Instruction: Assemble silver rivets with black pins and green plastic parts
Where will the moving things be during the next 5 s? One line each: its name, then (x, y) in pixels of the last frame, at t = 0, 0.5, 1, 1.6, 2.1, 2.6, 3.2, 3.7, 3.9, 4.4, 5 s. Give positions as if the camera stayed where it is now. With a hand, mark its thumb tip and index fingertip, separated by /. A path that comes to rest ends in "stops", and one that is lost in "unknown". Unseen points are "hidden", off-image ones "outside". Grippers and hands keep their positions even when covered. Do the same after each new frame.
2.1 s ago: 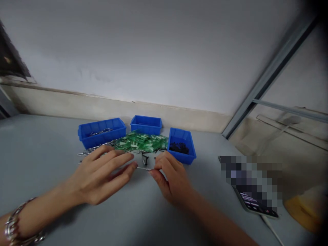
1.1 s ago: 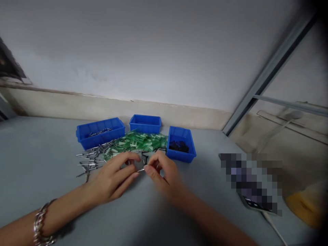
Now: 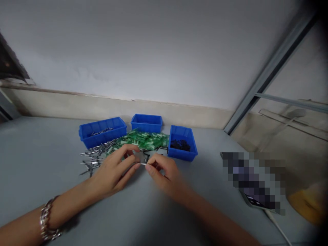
right hand: (148, 165)/(151, 173) (147, 166)/(150, 172) (148, 163)/(152, 170) (148, 162)/(148, 163) (151, 159)/(153, 168) (152, 160)/(152, 165) (153, 159)/(153, 166) (151, 161)/(151, 166) (149, 162)/(150, 169) (149, 165)/(148, 170) (152, 157)/(157, 168)

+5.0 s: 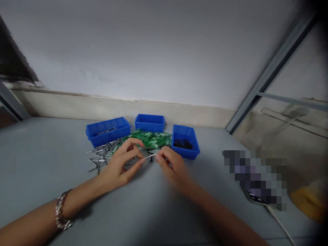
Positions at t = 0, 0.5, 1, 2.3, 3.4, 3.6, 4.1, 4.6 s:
left hand: (142, 160)/(144, 162) (144, 161)/(145, 161) (132, 143)/(132, 145) (107, 128)/(105, 129) (139, 154)/(143, 150) (136, 151)/(139, 149) (135, 152)/(137, 152) (137, 154)/(135, 156)
right hand: (157, 155)/(161, 165) (156, 157)/(160, 164) (202, 133)/(207, 127) (201, 144)/(204, 138) (188, 142)/(184, 138) (188, 142)/(183, 138) (187, 143)/(182, 140) (185, 144)/(181, 140)

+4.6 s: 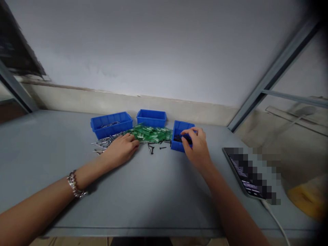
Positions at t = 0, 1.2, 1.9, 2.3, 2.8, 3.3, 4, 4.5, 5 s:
left hand: (138, 146)/(136, 148) (131, 153)/(143, 150) (137, 151)/(150, 145) (140, 157)/(153, 153) (142, 157)/(154, 153) (147, 156)/(146, 155) (143, 152)/(147, 150) (144, 152)/(147, 149) (145, 151)/(145, 152)
right hand: (185, 138)/(181, 134) (184, 138)/(180, 135) (169, 143)/(164, 141) (152, 157)/(149, 154) (150, 159)/(149, 158) (152, 159)/(151, 158) (155, 153)/(156, 161) (158, 149)/(160, 157) (156, 150)/(160, 156)

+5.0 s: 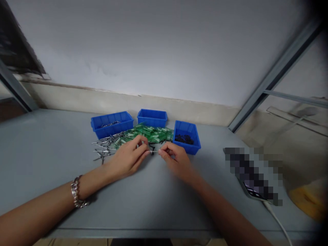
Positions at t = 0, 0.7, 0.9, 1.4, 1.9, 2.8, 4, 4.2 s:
thin silver rivet: (154, 152) (155, 152) (155, 152) (154, 150) (153, 150) (154, 150) (120, 120) (116, 117)
left hand: (146, 152)/(147, 152) (148, 154)/(149, 153) (147, 154)/(149, 154) (147, 153)/(149, 151) (146, 151)/(149, 151) (147, 152)/(148, 152) (129, 127)/(128, 126) (116, 118)/(113, 117)
right hand: (158, 150)/(162, 157) (161, 149)/(163, 155) (160, 149)/(162, 154) (160, 148)/(162, 158) (159, 149)/(163, 160) (159, 151)/(159, 155) (208, 129)/(209, 123) (221, 135)/(230, 129)

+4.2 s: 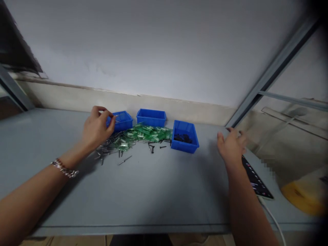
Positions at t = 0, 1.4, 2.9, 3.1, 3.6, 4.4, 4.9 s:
left hand: (116, 118)/(113, 117) (141, 155)/(141, 150) (129, 147)/(135, 149) (127, 147)/(136, 148) (129, 150)/(137, 148) (138, 148)/(146, 147) (142, 151)/(146, 156)
right hand: (218, 134)/(227, 128) (213, 136)/(218, 133) (216, 138)/(219, 137) (216, 138)/(221, 137) (218, 138)/(222, 139) (180, 136)/(177, 131) (153, 156)/(151, 158)

